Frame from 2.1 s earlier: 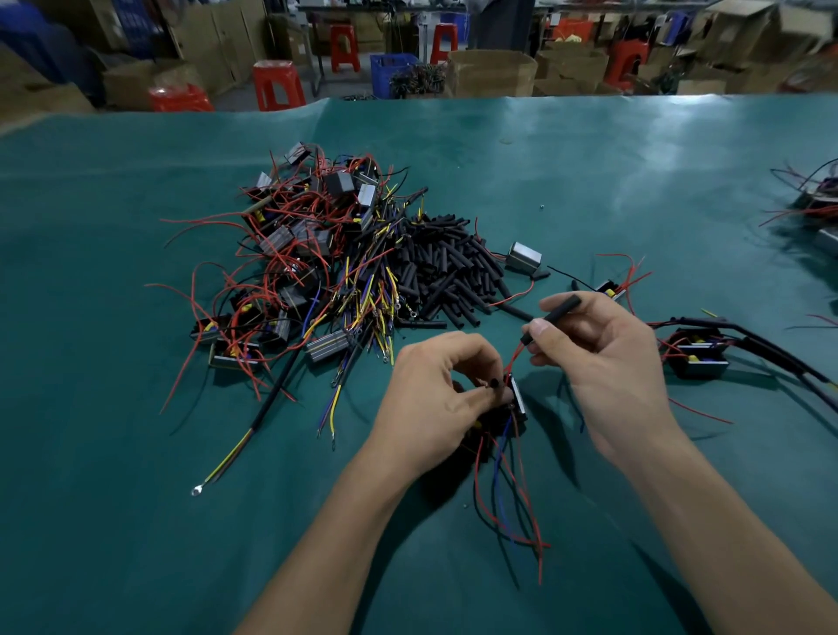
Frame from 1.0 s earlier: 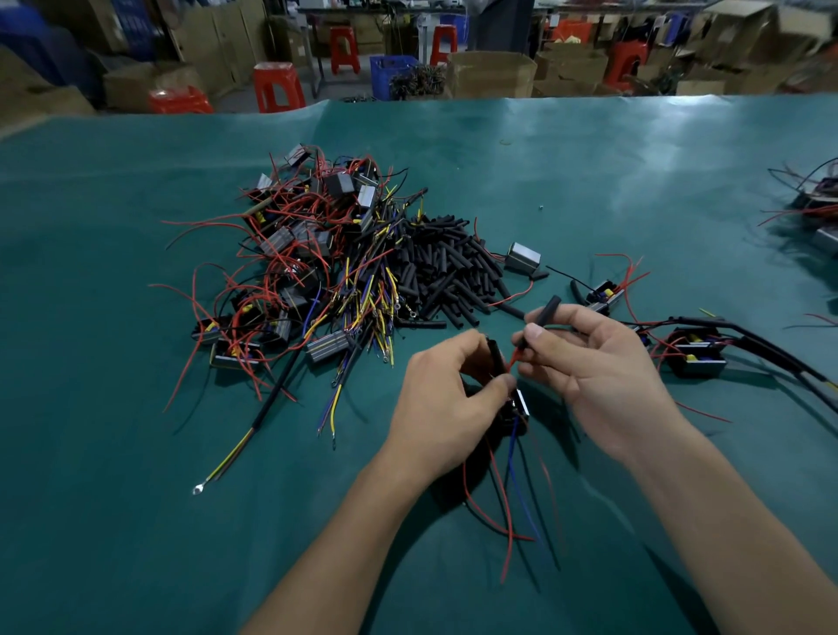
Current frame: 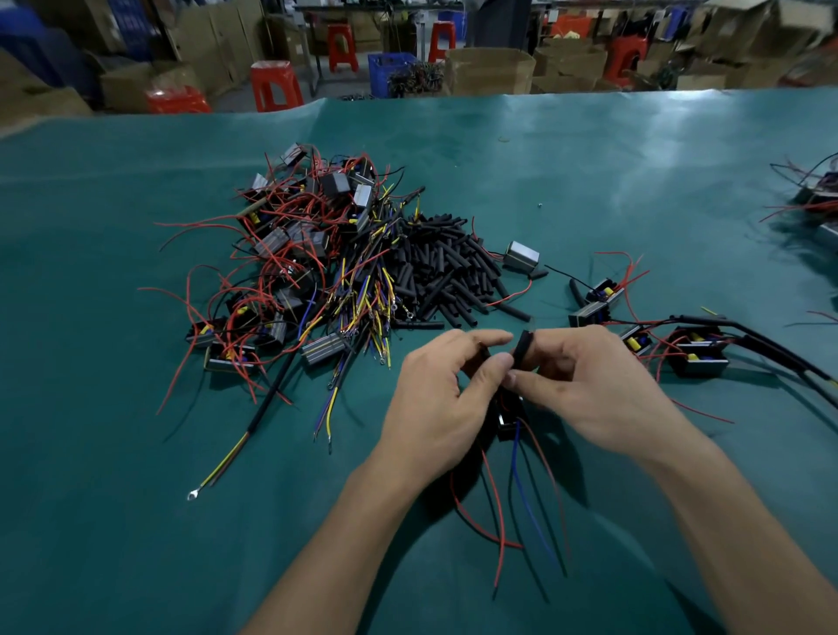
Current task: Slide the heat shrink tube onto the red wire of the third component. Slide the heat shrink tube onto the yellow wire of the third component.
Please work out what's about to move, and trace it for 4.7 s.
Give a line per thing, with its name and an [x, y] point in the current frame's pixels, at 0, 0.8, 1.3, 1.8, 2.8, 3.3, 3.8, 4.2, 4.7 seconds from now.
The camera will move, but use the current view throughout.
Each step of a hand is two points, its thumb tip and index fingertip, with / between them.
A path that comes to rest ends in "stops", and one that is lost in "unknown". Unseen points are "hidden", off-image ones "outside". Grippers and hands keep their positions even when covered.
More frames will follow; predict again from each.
small metal-cased component with red and blue wires: [505, 416] [514, 415] [508, 415] [501, 423] [495, 401] [496, 402] [493, 399] [490, 400] [491, 409]
black heat shrink tube: [521, 350] [522, 344] [519, 349] [506, 354] [502, 335] [502, 335] [497, 332] [497, 331] hidden
black-sleeved cable with yellow wire and ring terminal: hidden hidden hidden hidden hidden hidden [433, 141] [552, 398] [513, 420]
left hand: [502, 353]/[509, 336] [517, 354]/[529, 353] [510, 357]/[517, 371] [508, 355]/[510, 384] [480, 344]/[495, 366] [482, 340]/[493, 362] [481, 347]/[496, 333] [480, 353]/[484, 348] [509, 351]/[507, 354]
right hand: [501, 376]/[506, 379] [534, 330]/[534, 329] [525, 324]/[526, 304] [510, 337]/[512, 329] [368, 270]/[344, 281] [361, 284]/[343, 280] [470, 15]/[463, 4] [533, 315]/[530, 316] [512, 332]/[514, 340]

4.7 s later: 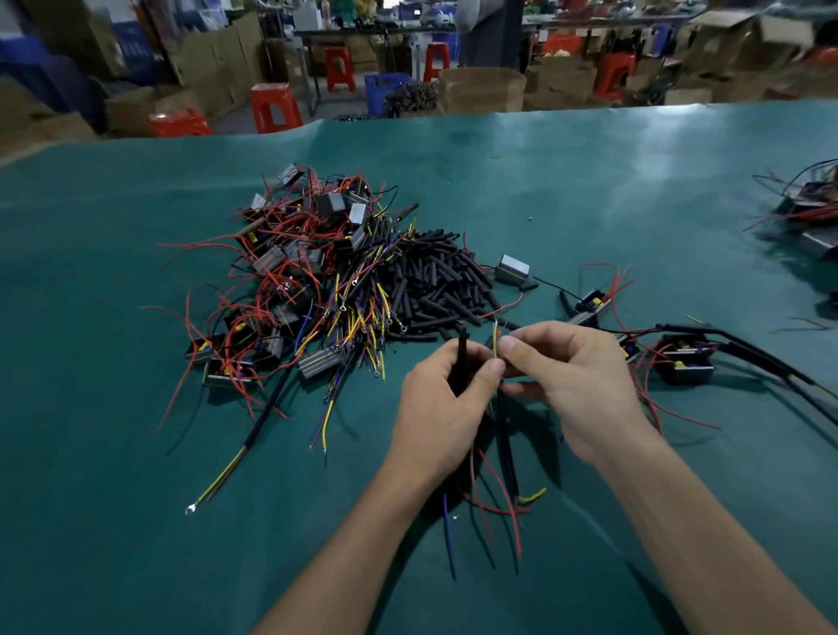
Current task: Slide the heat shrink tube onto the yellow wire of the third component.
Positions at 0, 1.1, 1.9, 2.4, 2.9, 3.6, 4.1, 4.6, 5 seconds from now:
small metal-cased component with red and blue wires: [482, 419] [477, 433] [482, 416] [481, 414] [481, 418] [486, 425] [484, 432] stops
black-sleeved cable with yellow wire and ring terminal: [504, 429] [495, 437] [580, 373] [561, 394] [521, 416] [539, 420] [493, 418] stops
left hand: [498, 361]/[497, 364] [489, 360]/[488, 367] [477, 351]/[493, 365] [473, 340]/[496, 369] [484, 353]/[493, 371] [486, 345]/[507, 380] [493, 355]/[505, 344] stops
right hand: [501, 343]/[503, 350] [496, 453]/[491, 437] [526, 343]/[527, 343] [513, 357]/[523, 368] [495, 378]/[502, 340] [514, 343]/[511, 342] [521, 350]/[519, 351] [517, 344]/[518, 348] [517, 341]/[517, 346]

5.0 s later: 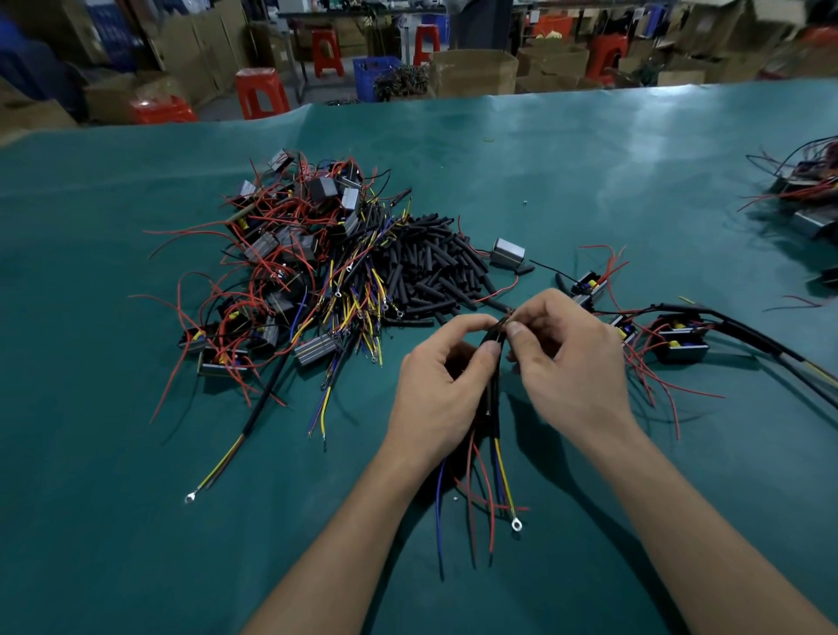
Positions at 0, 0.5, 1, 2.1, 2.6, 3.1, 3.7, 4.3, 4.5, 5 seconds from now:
small metal-cased component with red and blue wires: [483, 416] [483, 419] [477, 426] [483, 429] [484, 432] [482, 431] [475, 422] [482, 434] [480, 431] [476, 428]
black-sleeved cable with yellow wire and ring terminal: [495, 403] [495, 406] [500, 410] [496, 422] [496, 422] [492, 431] [489, 420] [495, 434] [493, 432] [490, 425]
right hand: [514, 324]/[514, 328] [515, 322]/[516, 326] [521, 324]/[517, 327] [507, 333]/[504, 328] [509, 337]/[513, 348] [502, 340]/[511, 347] [496, 336]/[494, 322] [516, 349]/[515, 368] [507, 352]/[509, 360] [497, 345]/[496, 336]

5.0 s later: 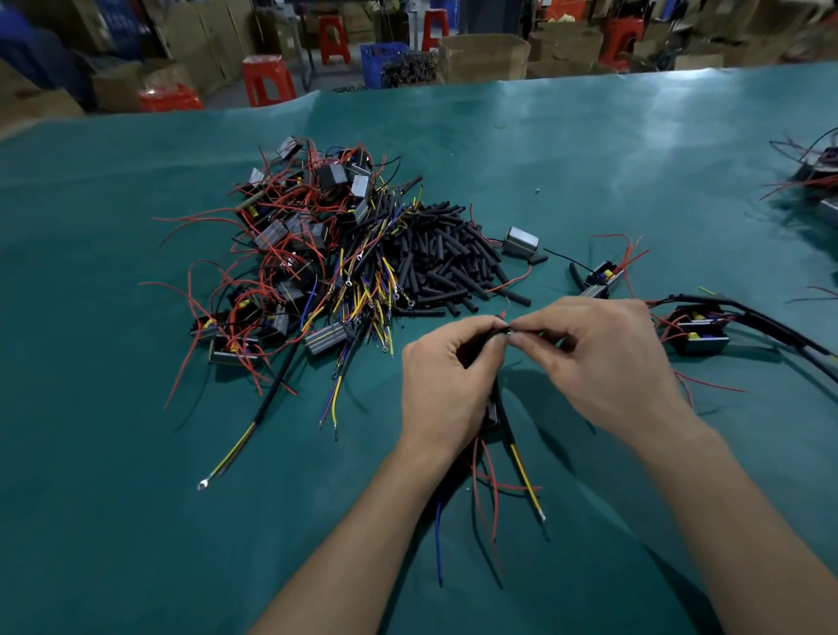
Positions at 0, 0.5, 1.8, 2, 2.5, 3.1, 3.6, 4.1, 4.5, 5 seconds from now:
small metal-cased component with red and blue wires: [488, 419] [495, 428] [489, 436] [491, 434] [490, 426] [479, 423] [487, 438] [484, 441] stops
black-sleeved cable with yellow wire and ring terminal: [503, 416] [508, 429] [509, 424] [508, 420] [506, 423] [502, 423] [500, 429] [498, 432] stops
left hand: [498, 337]/[507, 327] [520, 349]/[514, 334] [492, 352]/[526, 317] [497, 341]/[528, 324] [502, 340]/[520, 336] [509, 344]/[515, 344] [511, 339]/[510, 338] [507, 340]/[508, 340] stops
right hand: [511, 335]/[510, 326] [538, 330]/[533, 352] [528, 334]/[531, 332] [528, 334]/[530, 329] [525, 333]/[522, 330] [522, 337]/[518, 335] [521, 336]/[513, 332] [532, 344]/[523, 330] [510, 354]/[507, 334] [512, 343]/[513, 345]

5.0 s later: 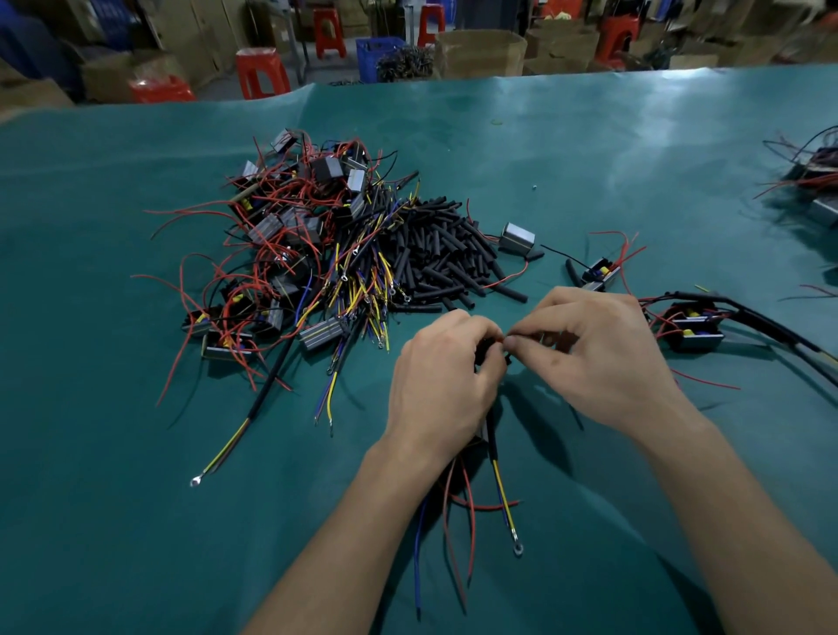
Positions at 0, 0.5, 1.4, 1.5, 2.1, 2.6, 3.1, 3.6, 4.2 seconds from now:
small metal-cased component with red and blue wires: [477, 439] [476, 439] [473, 433] [472, 433] [469, 417] [470, 421] [463, 439] [455, 441] [457, 445]
black heat shrink tube: hidden [482, 348] [476, 350] [475, 351] [484, 344] [488, 346] [509, 357] [506, 366] hidden
black-sleeved cable with yellow wire and ring terminal: [491, 432] [492, 431] [489, 429] [489, 429] [490, 411] [581, 383] [616, 381] [604, 384] [608, 387]
left hand: [500, 339]/[501, 340] [499, 342]/[500, 339] [498, 345]/[497, 344] [500, 344]/[498, 345] [483, 328]/[489, 329] [489, 346]/[493, 346] [505, 364]/[510, 350] [506, 364]/[517, 361] [518, 361]/[519, 365]
right hand: [510, 339]/[510, 342] [517, 331]/[503, 341] [504, 338]/[507, 339] [505, 334]/[512, 345] [504, 328]/[489, 327] [518, 337]/[530, 331] [532, 360]/[536, 355] [530, 364]/[532, 358] [520, 362]/[524, 353]

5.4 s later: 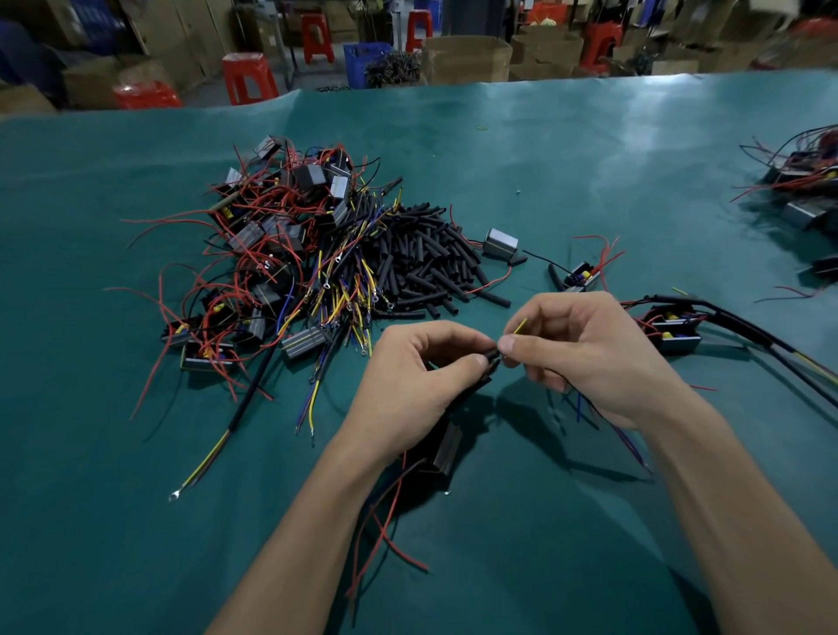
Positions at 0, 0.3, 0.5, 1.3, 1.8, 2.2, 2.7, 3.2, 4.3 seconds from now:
small metal-cased component with red and blue wires: [439, 452] [439, 452] [439, 453] [443, 453] [443, 452] [450, 442] [450, 440] [453, 434] [459, 438]
black heat shrink tube: [487, 360] [487, 361] [489, 364] [495, 363] [491, 374] [483, 375] [487, 375] [490, 372] [504, 385]
black-sleeved cable with yellow wire and ring terminal: [583, 397] [580, 394] [571, 389] [573, 389] [575, 392] [581, 403] [598, 406] [602, 406] [631, 396]
left hand: [484, 362]/[496, 351] [486, 361]/[489, 353] [498, 365]/[496, 358] [497, 371]/[498, 363] [478, 365]/[485, 369] [459, 388]/[481, 371] [458, 383]/[474, 360] [459, 382]/[474, 358] [472, 386]/[485, 369]
right hand: [498, 342]/[512, 347] [502, 346]/[510, 350] [499, 338]/[512, 349] [501, 346]/[507, 345] [503, 363]/[506, 360] [492, 371]/[491, 369] [506, 374]/[503, 364] [506, 363]/[511, 362] [521, 387]/[520, 380]

